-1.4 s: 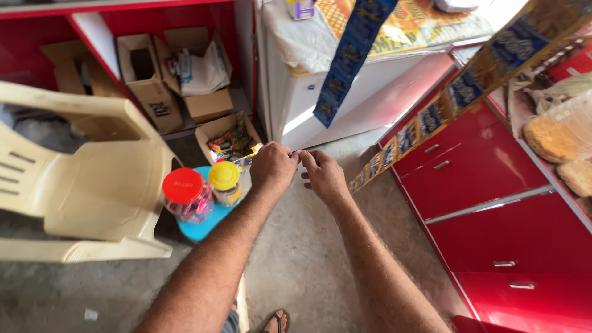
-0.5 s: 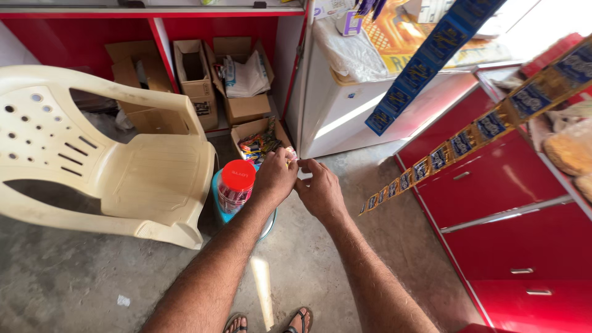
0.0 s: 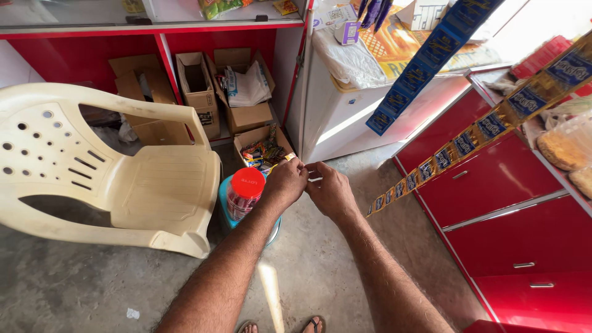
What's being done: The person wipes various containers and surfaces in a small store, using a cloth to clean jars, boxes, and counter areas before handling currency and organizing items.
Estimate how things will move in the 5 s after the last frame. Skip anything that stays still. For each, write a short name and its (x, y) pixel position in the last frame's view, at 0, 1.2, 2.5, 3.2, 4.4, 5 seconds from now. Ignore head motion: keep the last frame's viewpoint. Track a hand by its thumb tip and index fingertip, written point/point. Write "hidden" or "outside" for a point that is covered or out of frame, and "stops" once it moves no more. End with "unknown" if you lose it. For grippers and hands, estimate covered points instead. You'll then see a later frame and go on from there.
red-lidded jar of pink candy: (244, 193) (248, 165) (289, 204) (409, 206) (393, 189) (295, 192)
left hand: (305, 169)/(301, 168) (254, 170)/(237, 152) (280, 184)/(274, 183) (403, 190)/(397, 180) (379, 174)/(368, 165) (287, 197)/(271, 185)
right hand: (306, 183)/(308, 168) (255, 176)/(262, 152) (291, 191)/(312, 184) (412, 193)/(435, 194) (395, 179)/(407, 166) (300, 204)/(301, 177)

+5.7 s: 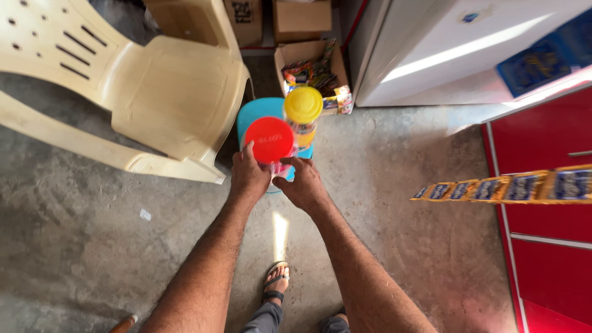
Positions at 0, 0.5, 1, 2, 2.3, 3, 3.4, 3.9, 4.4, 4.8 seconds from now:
red-lidded jar of pink candy: (271, 146) (270, 161) (270, 161) hidden hidden hidden hidden hidden hidden hidden
left hand: (268, 166)/(248, 140) (338, 188)/(333, 178) (538, 254)/(538, 229) outside outside outside outside outside outside outside
right hand: (275, 184)/(285, 161) (348, 197)/(353, 182) outside outside outside outside outside outside outside outside

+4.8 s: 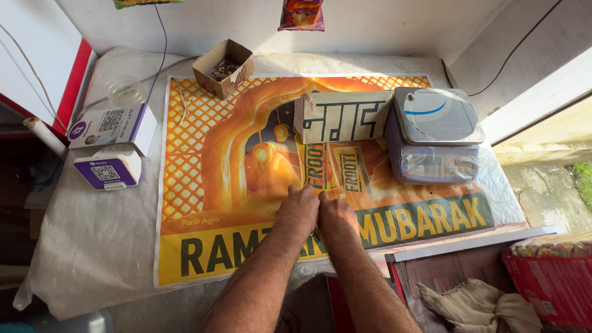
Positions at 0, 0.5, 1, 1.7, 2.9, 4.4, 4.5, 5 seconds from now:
small open cardboard box: (223, 68) (223, 68) (223, 68) (210, 71) (203, 66) stops
cream box with black lettering: (344, 117) (344, 117) (344, 117) (344, 117) (344, 117) (335, 116) (339, 118) (388, 95)
left hand: (308, 220)/(311, 208) (290, 191)/(288, 189) (235, 135)/(219, 111) (217, 101)/(186, 95) (295, 166)/(289, 145) (317, 127)/(304, 124) (319, 127)/(306, 125) (359, 107)/(342, 103)
right hand: (324, 221)/(327, 203) (302, 193)/(297, 179) (238, 141)/(240, 102) (203, 88)/(212, 77) (299, 181)/(310, 164) (312, 134)/(352, 132) (316, 137)/(355, 140) (345, 148)/(394, 118)

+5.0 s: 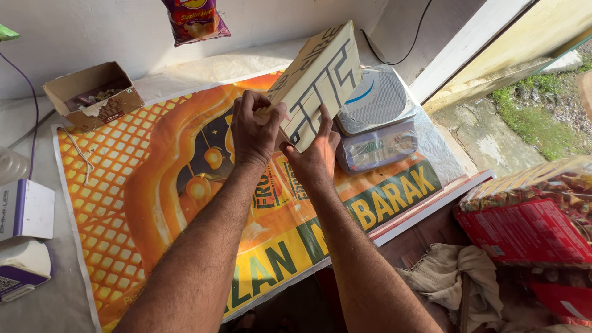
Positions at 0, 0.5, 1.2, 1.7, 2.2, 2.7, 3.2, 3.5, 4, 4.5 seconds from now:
cream box with black lettering: (313, 85) (370, 72) (365, 82) stops
large clear red-lidded jar of yellow snacks: hidden hidden hidden hidden outside outside outside outside (291, 235) (252, 226)
left hand: (285, 106)/(267, 105) (361, 115)/(338, 72) (265, 181)/(257, 168) (265, 220)/(254, 205) (391, 289)/(384, 270) outside outside outside/(474, 290) (269, 220)/(240, 179) (261, 236)/(235, 211)
right hand: (285, 150)/(327, 106) (336, 130)/(377, 110) (264, 196)/(262, 171) (265, 241)/(257, 210) (387, 312)/(391, 291) outside outside outside (271, 236)/(307, 191) (278, 231)/(288, 188)

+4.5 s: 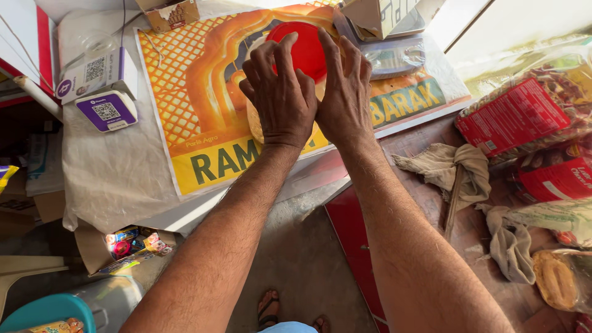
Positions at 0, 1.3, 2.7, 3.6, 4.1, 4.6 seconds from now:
large clear red-lidded jar of yellow snacks: (291, 83) (301, 109) (301, 109) (301, 109) (301, 109) hidden
small grey cloth: (509, 245) (514, 230) (420, 168) (520, 252) stops
left hand: (301, 71)/(290, 31) (480, 197)/(467, 188) (403, 116)/(415, 120) (448, 213)/(449, 205) (498, 296)/(495, 291) outside
right hand: (311, 87)/(326, 34) (470, 200)/(485, 203) (421, 138)/(407, 136) (458, 235)/(457, 228) outside outside

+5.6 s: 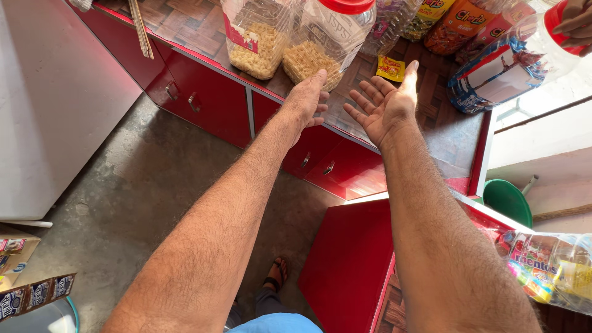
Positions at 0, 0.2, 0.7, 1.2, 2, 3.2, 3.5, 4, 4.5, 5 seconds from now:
green banknote: hidden hidden hidden (407, 17) (412, 11) outside outside outside outside outside
left hand: (320, 72)/(321, 78) (322, 71)/(322, 78) (321, 72)/(322, 79) (319, 74)/(319, 81) (276, 75)/(280, 79) outside outside outside outside outside
right hand: (416, 66)/(375, 79) (412, 64)/(373, 78) (400, 65)/(365, 78) (431, 48)/(379, 47) (391, 28)/(375, 34) outside outside outside outside outside

